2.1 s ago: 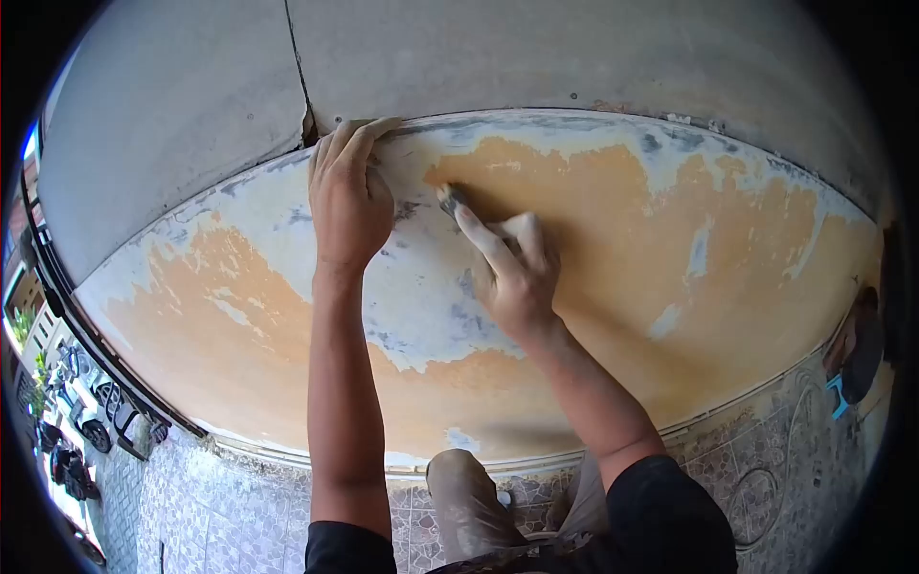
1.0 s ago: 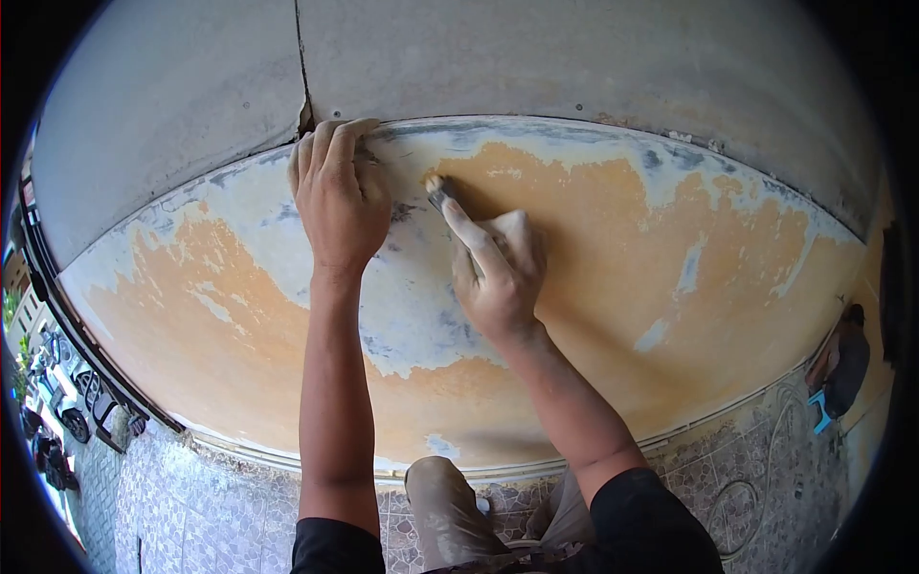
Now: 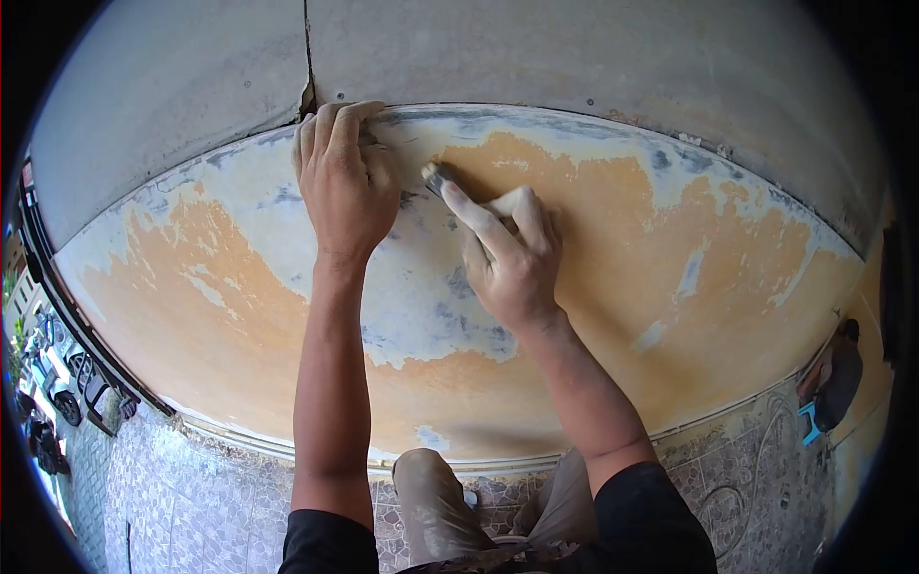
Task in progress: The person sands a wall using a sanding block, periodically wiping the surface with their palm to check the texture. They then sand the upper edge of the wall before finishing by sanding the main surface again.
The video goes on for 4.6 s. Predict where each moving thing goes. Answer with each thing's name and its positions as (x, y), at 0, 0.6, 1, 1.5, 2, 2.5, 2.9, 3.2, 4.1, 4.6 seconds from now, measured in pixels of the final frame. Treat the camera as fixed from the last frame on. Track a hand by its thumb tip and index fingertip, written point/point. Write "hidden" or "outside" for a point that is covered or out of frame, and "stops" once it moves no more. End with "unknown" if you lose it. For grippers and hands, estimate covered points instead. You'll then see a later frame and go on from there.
sanding block wrapped in dark sandpaper: (441, 187) (437, 140) (474, 171) (423, 160) (429, 154) (413, 148) (471, 214) (510, 265) (507, 239) (521, 260)
right hand: (474, 224)/(447, 188) (470, 190)/(443, 148) (495, 207)/(483, 174) (466, 204)/(432, 168) (462, 195)/(430, 160) (460, 195)/(431, 165) (492, 245)/(474, 218) (514, 281)/(504, 264) (517, 264)/(514, 244) (529, 280)/(521, 267)

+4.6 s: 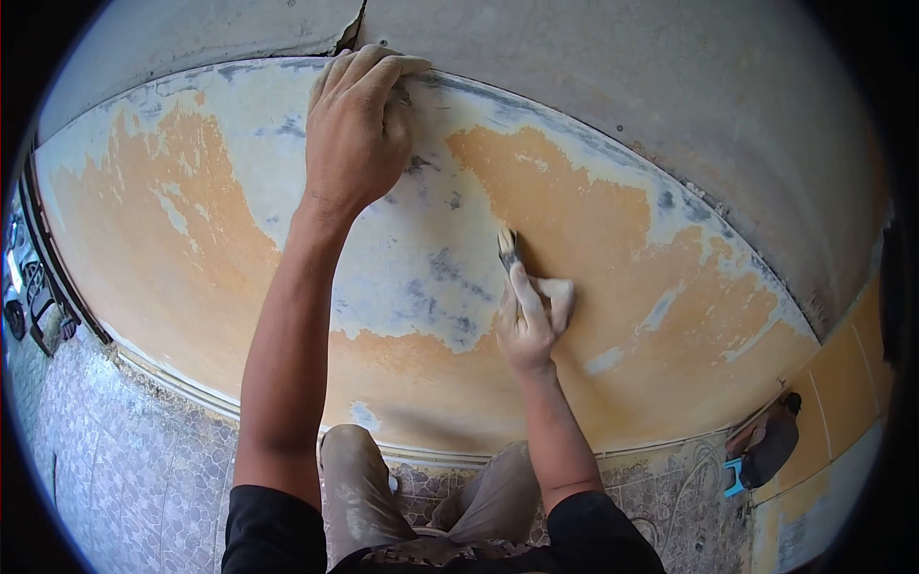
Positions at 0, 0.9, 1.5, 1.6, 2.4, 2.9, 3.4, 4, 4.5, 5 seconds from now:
sanding block wrapped in dark sandpaper: (510, 257) (526, 207) (502, 316) (497, 325) (496, 316) (487, 338) (491, 346) (508, 301) (514, 293) (485, 335)
left hand: (386, 101)/(419, 73) (463, 116)/(425, 67) (461, 112)/(433, 71) (461, 107)/(432, 70) (456, 102)/(429, 70) (454, 102)/(432, 69) (452, 99)/(430, 69) (442, 104)/(428, 67) stops
right hand: (510, 279)/(511, 264) (517, 237)/(535, 210) (490, 326)/(506, 321) (484, 331)/(501, 327) (485, 326)/(500, 320) (476, 343)/(492, 341) (485, 344)/(499, 340) (497, 307)/(514, 298) (503, 298)/(517, 289) (477, 343)/(494, 338)

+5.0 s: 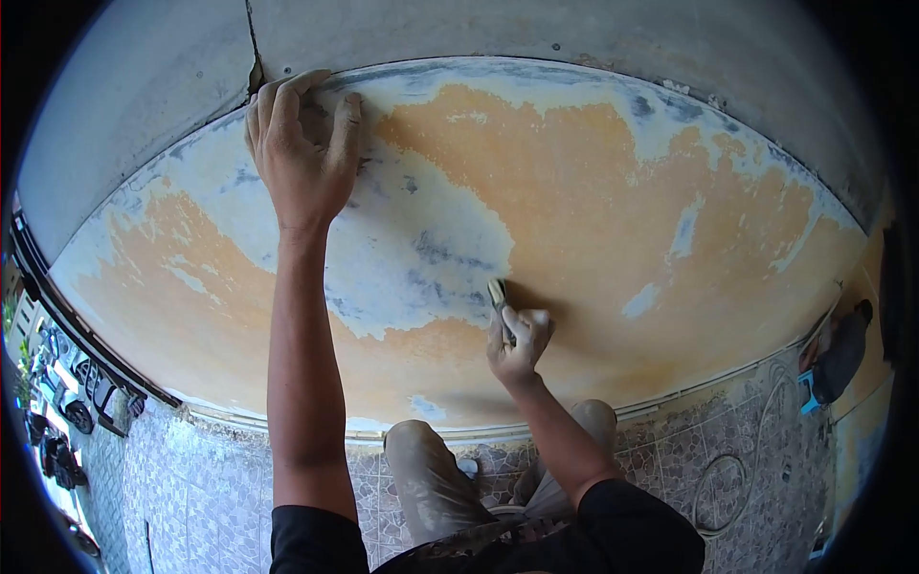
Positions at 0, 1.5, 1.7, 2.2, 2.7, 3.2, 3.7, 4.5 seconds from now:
sanding block wrapped in dark sandpaper: (501, 304) (512, 274) (517, 262) (519, 272) (514, 287) (524, 271) (472, 211) (584, 307)
left hand: (353, 97)/(330, 76) (346, 98)/(328, 78) (349, 96)/(331, 76) (351, 100)/(330, 78) (351, 105)/(329, 80) (354, 112)/(325, 80) (376, 142)/(329, 76) (347, 97)/(328, 76)
right hand: (498, 314)/(508, 306) (501, 280)/(516, 269) (505, 270)/(523, 258) (509, 278)/(521, 268) (509, 295)/(517, 288) (516, 274)/(523, 264) (487, 239)/(471, 216) (569, 311)/(603, 303)

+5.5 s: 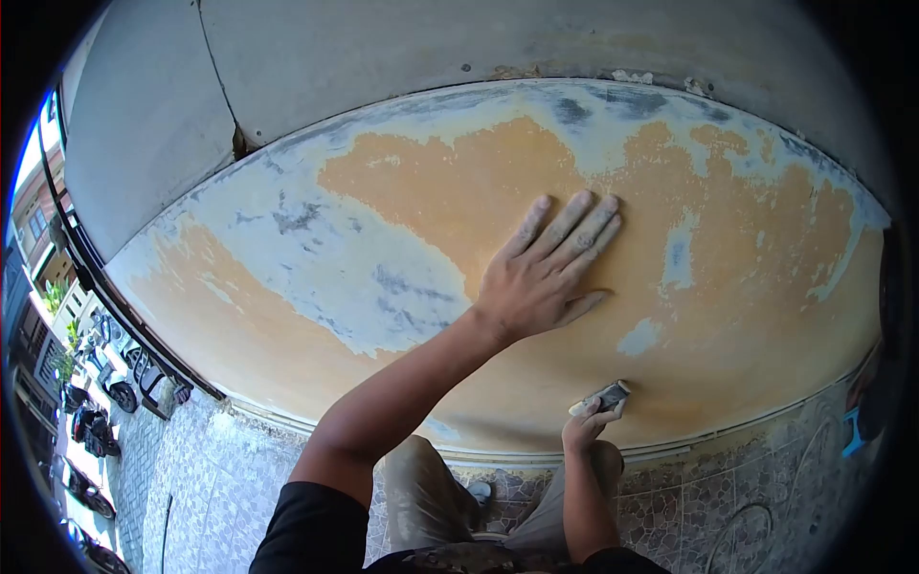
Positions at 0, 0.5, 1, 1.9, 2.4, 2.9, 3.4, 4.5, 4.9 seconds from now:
sanding block wrapped in dark sandpaper: (605, 399) (600, 402) (597, 402) (610, 418) (610, 418) (608, 419) stops
left hand: (607, 297)/(615, 215) (494, 237)/(463, 145) (458, 240)/(406, 158) (363, 147)/(321, 121) (337, 151)/(318, 123) (342, 146)/(318, 124) (341, 142)/(320, 123) (524, 124)/(452, 85) (534, 116)/(452, 91)
right hand: (596, 400)/(624, 396) (593, 402)/(621, 397) (592, 401)/(617, 397) (609, 414)/(622, 402) (610, 414)/(623, 403) (608, 413)/(622, 403) stops

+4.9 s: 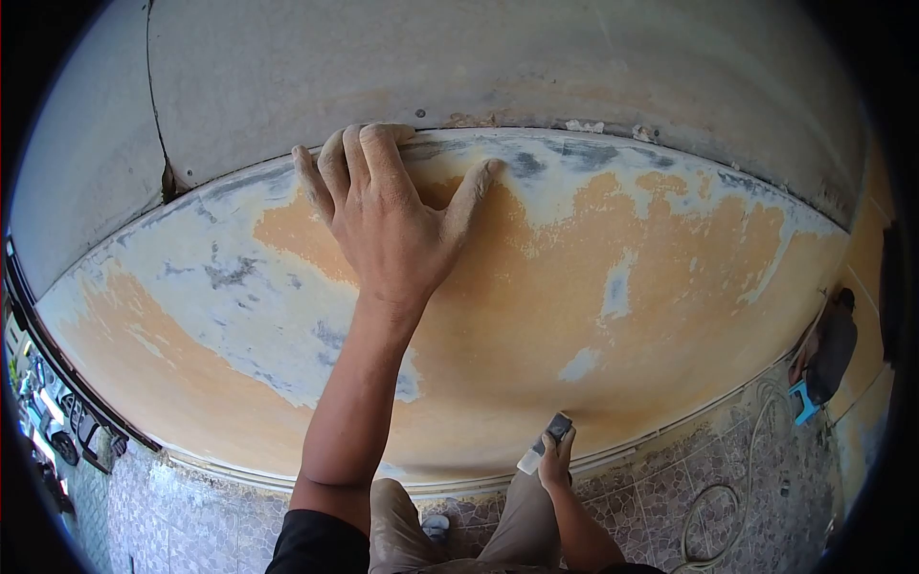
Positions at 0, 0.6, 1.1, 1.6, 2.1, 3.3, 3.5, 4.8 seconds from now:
sanding block wrapped in dark sandpaper: (547, 441) (547, 441) (546, 441) (547, 442) (550, 443) (583, 275) (594, 122) (584, 224)
left hand: (487, 168)/(405, 139) (515, 205)/(438, 128) (592, 180)/(546, 118) (553, 190)/(562, 133) (554, 178)/(557, 134) (457, 191)/(427, 130) (463, 190)/(431, 132) (467, 187)/(434, 131)
right hand: (546, 434)/(557, 425) (545, 435)/(555, 425) (545, 434)/(554, 426) (547, 435)/(556, 426) (549, 436)/(558, 427) (566, 267)/(616, 220) (578, 134)/(618, 63) (569, 228)/(607, 170)

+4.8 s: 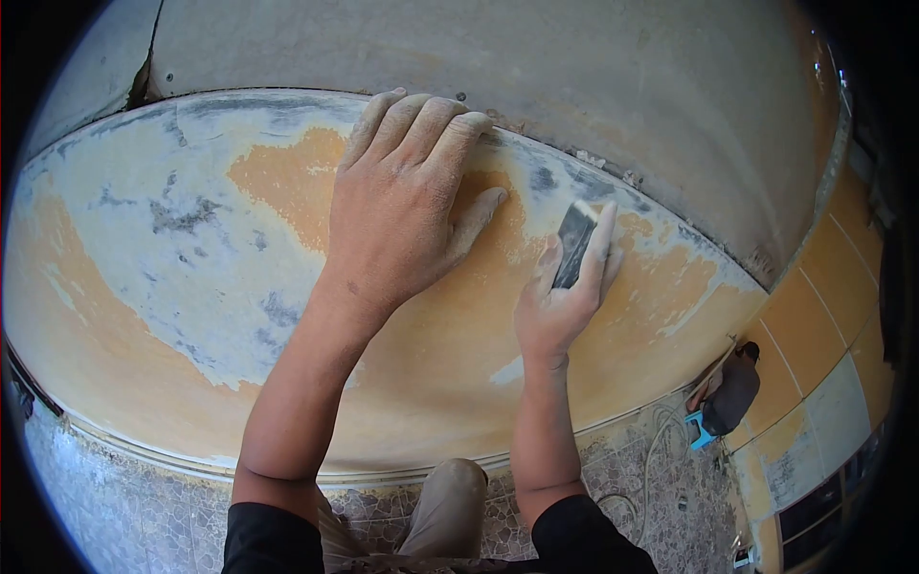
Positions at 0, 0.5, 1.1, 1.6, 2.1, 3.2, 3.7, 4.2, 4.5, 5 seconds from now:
sanding block wrapped in dark sandpaper: (573, 245) (584, 235) (610, 200) (577, 232) (561, 247) (559, 269) (566, 244) (564, 217) (539, 251) (524, 268)
left hand: (489, 185)/(487, 122) (490, 187)/(490, 125) (493, 186)/(490, 122) (491, 184)/(490, 123) (489, 187)/(491, 122) (489, 187)/(489, 123) (489, 188)/(490, 122) (481, 188)/(487, 124) (474, 182)/(486, 124) (467, 183)/(485, 119)
right hand: (554, 245)/(609, 205) (565, 232)/(621, 194) (594, 200)/(654, 162) (561, 229)/(623, 189) (545, 243)/(607, 203) (547, 265)/(603, 226) (547, 242)/(609, 198) (545, 216)/(606, 165) (527, 239)/(587, 195) (513, 252)/(574, 208)

